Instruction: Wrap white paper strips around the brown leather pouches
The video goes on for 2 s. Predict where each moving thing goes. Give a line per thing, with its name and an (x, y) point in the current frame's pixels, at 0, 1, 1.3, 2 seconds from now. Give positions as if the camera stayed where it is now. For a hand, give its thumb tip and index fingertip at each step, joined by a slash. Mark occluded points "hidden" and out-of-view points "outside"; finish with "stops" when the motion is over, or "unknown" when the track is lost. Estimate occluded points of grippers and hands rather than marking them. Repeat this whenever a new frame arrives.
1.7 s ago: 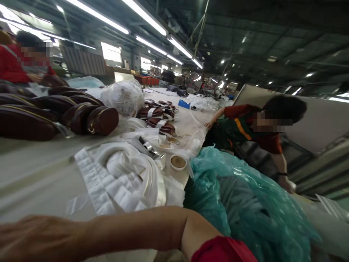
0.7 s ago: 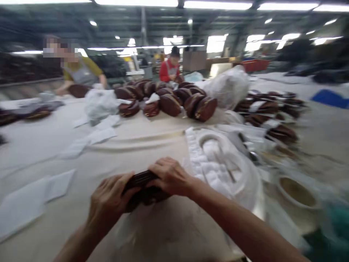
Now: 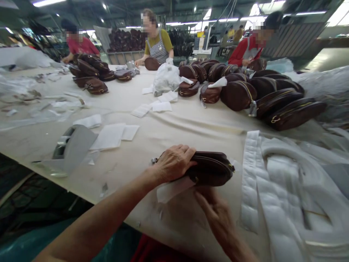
wide white wrapping paper: (174, 190) (197, 202) (195, 201) (200, 202)
left hand: (195, 162)/(192, 155) (193, 169)/(192, 159) (193, 168)/(192, 162) (197, 167)/(194, 158)
right hand: (198, 192)/(195, 185) (195, 187)/(195, 181) (194, 182)/(193, 181) (202, 185)/(202, 184)

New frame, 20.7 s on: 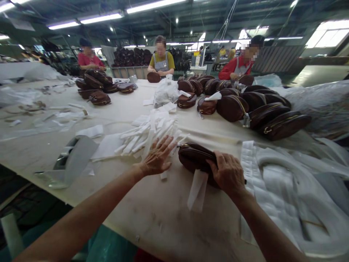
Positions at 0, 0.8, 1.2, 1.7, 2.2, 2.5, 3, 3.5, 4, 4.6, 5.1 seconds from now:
brown leather pouch: (203, 163) (200, 174) (181, 169) (190, 176) (199, 178) (202, 177) (203, 178) (200, 175) (202, 175) (197, 175) (179, 165)
wide white wrapping paper: (197, 191) hidden hidden (190, 212) (202, 218) (204, 215) (208, 212) (203, 208) (205, 208) (199, 209) (177, 186)
narrow white paper strip: hidden hidden hidden (187, 157) (198, 167) (202, 166) (202, 165) (199, 163) (197, 163) (193, 163) (184, 136)
left hand: (170, 160)/(175, 142) (196, 174)/(194, 165) (189, 170)/(188, 164) (185, 181)/(188, 177) (193, 177)/(194, 165) (194, 172)/(192, 170) (200, 169)/(197, 161) (194, 171)/(192, 159) (198, 168)/(192, 160) (195, 170)/(190, 161) (177, 142)/(174, 148)
right hand: (208, 159)/(213, 152) (180, 140)/(178, 140) (163, 132)/(157, 131) (218, 158)/(221, 153) (220, 169)/(216, 168) (214, 172)/(213, 167) (211, 171)/(212, 167) outside (248, 186)/(253, 188) (249, 173)/(246, 180) (203, 201)/(202, 202)

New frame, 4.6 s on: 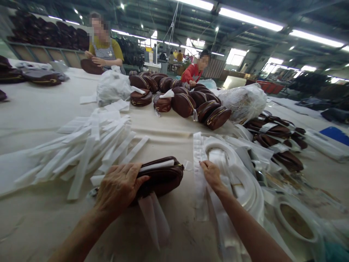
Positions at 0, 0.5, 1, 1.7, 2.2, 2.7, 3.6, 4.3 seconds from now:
brown leather pouch: (150, 180) (127, 175) (158, 191) (159, 188) (157, 190) (156, 191) (154, 191) (151, 194)
wide white wrapping paper: (154, 218) (126, 202) (162, 194) (163, 193) (161, 192) (158, 190) (158, 195) (156, 198)
narrow white paper strip: (145, 168) (131, 139) hidden hidden hidden hidden hidden hidden
left hand: (147, 175)/(142, 166) (120, 149)/(120, 156) (163, 166)/(149, 174) (158, 165)/(152, 172) unknown
right hand: (200, 161)/(199, 167) (163, 204)/(162, 205) (149, 245)/(141, 236) (153, 154)/(161, 159) (146, 154)/(148, 155) (149, 174)/(148, 176) (166, 192)/(149, 189) (159, 199)/(150, 195)

